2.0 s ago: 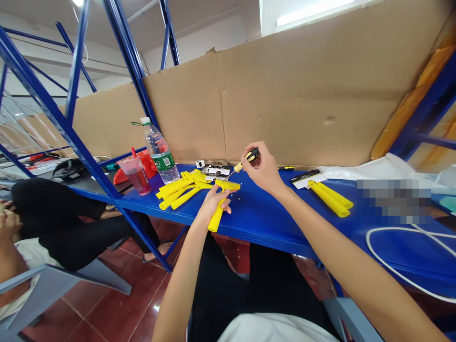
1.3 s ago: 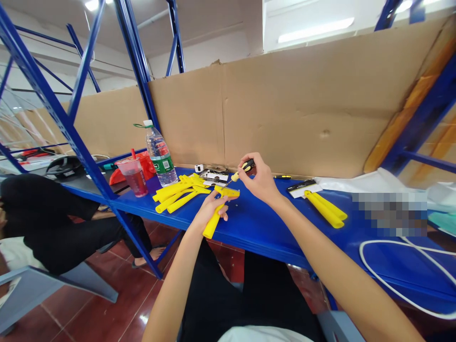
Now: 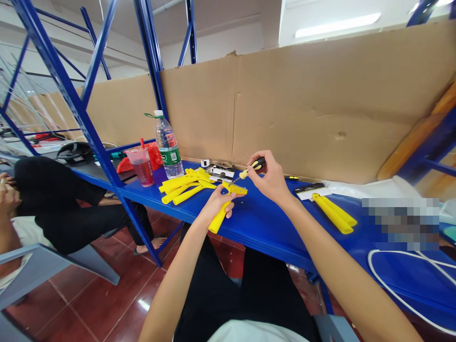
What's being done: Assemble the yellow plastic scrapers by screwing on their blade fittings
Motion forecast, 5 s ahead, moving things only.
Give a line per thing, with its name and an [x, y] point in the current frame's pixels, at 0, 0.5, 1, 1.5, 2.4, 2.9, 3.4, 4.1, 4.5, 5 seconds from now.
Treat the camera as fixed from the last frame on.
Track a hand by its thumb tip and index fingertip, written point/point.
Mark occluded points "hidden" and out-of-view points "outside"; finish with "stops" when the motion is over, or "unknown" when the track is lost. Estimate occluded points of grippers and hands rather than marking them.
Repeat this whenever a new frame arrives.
black and yellow screwdriver: [247, 171] [247, 171] [249, 170] [243, 168] [240, 165] [234, 164] [238, 166] [242, 167] stops
right hand: [249, 168]/[253, 161] [248, 169]/[251, 163] [250, 163]/[254, 160] [239, 163]/[237, 160] [234, 159]/[231, 152] [231, 161]/[230, 146] [238, 161]/[242, 141] [236, 161]/[241, 145] [238, 162]/[246, 145] [239, 160]/[243, 150]

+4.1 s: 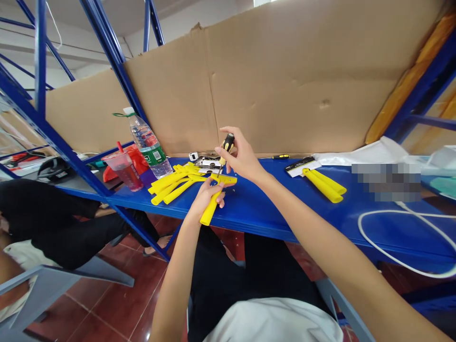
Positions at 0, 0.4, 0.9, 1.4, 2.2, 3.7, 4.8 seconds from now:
black and yellow screwdriver: [224, 155] [228, 156] [226, 157] [229, 156] [227, 156] [227, 156] [248, 148]
yellow plastic scraper: [214, 199] [213, 198] [212, 199] [213, 200] [213, 200] [213, 200] [207, 178]
left hand: [227, 183]/[220, 178] [228, 183]/[219, 178] [228, 183]/[219, 179] [228, 183]/[218, 180] [229, 183]/[218, 180] [229, 185]/[219, 180] [219, 179]/[221, 171]
right hand: [216, 150]/[220, 132] [219, 150]/[225, 131] [220, 149]/[223, 137] [224, 147]/[226, 142] [223, 151]/[227, 142] [225, 157]/[227, 137] [251, 140]/[258, 137]

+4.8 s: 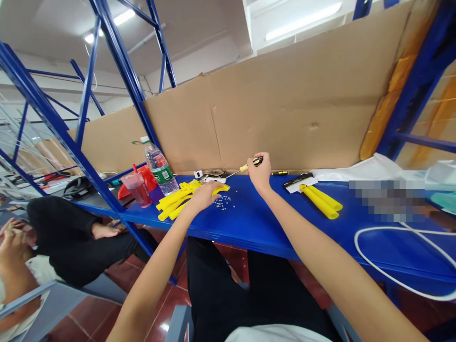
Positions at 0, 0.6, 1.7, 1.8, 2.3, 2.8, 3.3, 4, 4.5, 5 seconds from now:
black and yellow screwdriver: [247, 166] [240, 172] [246, 165] [245, 167] [244, 165] [245, 153] [300, 180] [241, 170] [242, 183] [235, 187]
yellow plastic scraper: [209, 195] [217, 192] [198, 188] [197, 189] [185, 183] [184, 182] [182, 188] stops
yellow plastic scraper: [317, 199] [317, 199] [317, 199] [317, 199] [317, 199] [317, 199] [316, 201] [231, 179] [226, 188] [219, 200]
black and white card sleeve: [299, 182] [299, 182] [299, 182] [299, 182] [299, 182] [299, 182] [293, 184] [224, 169] [220, 183] [218, 197]
left hand: [221, 195]/[223, 187] [222, 194]/[225, 184] [209, 180]/[210, 182] [207, 181]/[209, 182] [199, 176]/[201, 179] [191, 181]/[191, 183] [230, 199]/[231, 198] [219, 196]/[213, 185] [210, 192]/[221, 194] [225, 202]/[220, 199]
right hand: [249, 160]/[255, 157] [242, 164]/[245, 161] [251, 158]/[257, 159] [249, 160]/[255, 160] [247, 160]/[254, 161] [246, 151]/[246, 152] [304, 194]/[309, 188] [232, 179]/[238, 179] [224, 188]/[234, 186] [218, 199]/[219, 181]

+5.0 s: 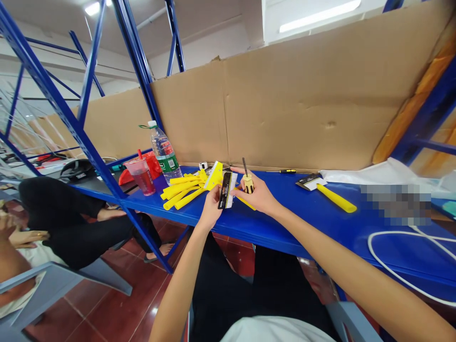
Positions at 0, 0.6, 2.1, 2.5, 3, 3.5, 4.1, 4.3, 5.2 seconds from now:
black and yellow screwdriver: [248, 181] [250, 177] [260, 158] [262, 159] [269, 170] [268, 168] [266, 171] [262, 173] [262, 174]
yellow plastic scraper: [233, 192] [217, 187] [210, 191] [227, 193] [228, 194] [232, 198] stops
black and white card sleeve: [227, 190] [225, 190] [221, 166] stops
left hand: [237, 195]/[230, 192] [217, 183]/[216, 187] [213, 182]/[215, 180] [235, 191]/[230, 184] [239, 195]/[232, 184] [242, 198]/[238, 191] stops
right hand: [230, 191]/[230, 174] [233, 183]/[244, 186] [255, 161]/[264, 165] [261, 162]/[269, 159] [270, 156]/[282, 158] [266, 157]/[279, 160] [262, 162]/[275, 163] [257, 169]/[268, 166] [261, 170]/[260, 167]

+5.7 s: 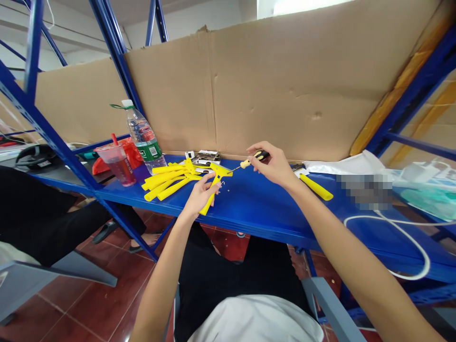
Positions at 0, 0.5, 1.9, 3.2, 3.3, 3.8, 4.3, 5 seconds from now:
black and yellow screwdriver: [249, 161] [250, 161] [250, 160] [247, 164] [248, 164] [247, 162] [230, 155] [222, 151]
yellow plastic scraper: [213, 186] [211, 187] [213, 188] [208, 189] [209, 189] [208, 189] [205, 190] [203, 191]
left hand: [224, 183]/[218, 174] [222, 182]/[217, 173] [223, 182]/[218, 174] [218, 182]/[214, 174] [219, 182]/[215, 174] [218, 180]/[214, 173] [215, 183]/[212, 176] [212, 183]/[206, 177]
right hand: [248, 158]/[249, 152] [248, 155]/[252, 147] [244, 158]/[256, 150] [243, 158]/[249, 153] [244, 157]/[251, 151] [243, 158]/[255, 147] [218, 153]/[230, 152] [213, 155]/[217, 147]

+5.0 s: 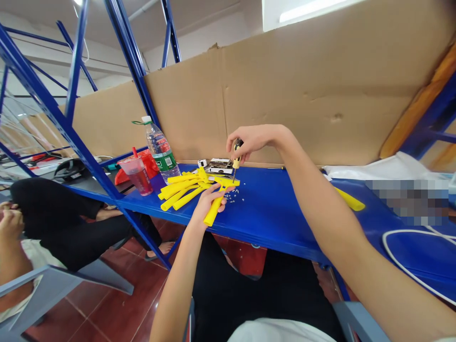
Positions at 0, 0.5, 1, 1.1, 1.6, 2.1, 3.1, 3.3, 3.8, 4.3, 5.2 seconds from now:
right hand: [227, 164]/[231, 155] [229, 167]/[233, 155] [223, 161]/[226, 155] [223, 161]/[226, 155] [223, 160]/[227, 156] [226, 160]/[224, 156] [223, 156]/[224, 151] [224, 158]/[224, 150] [223, 159]/[221, 151] [223, 161]/[224, 157] [225, 159]/[225, 152]

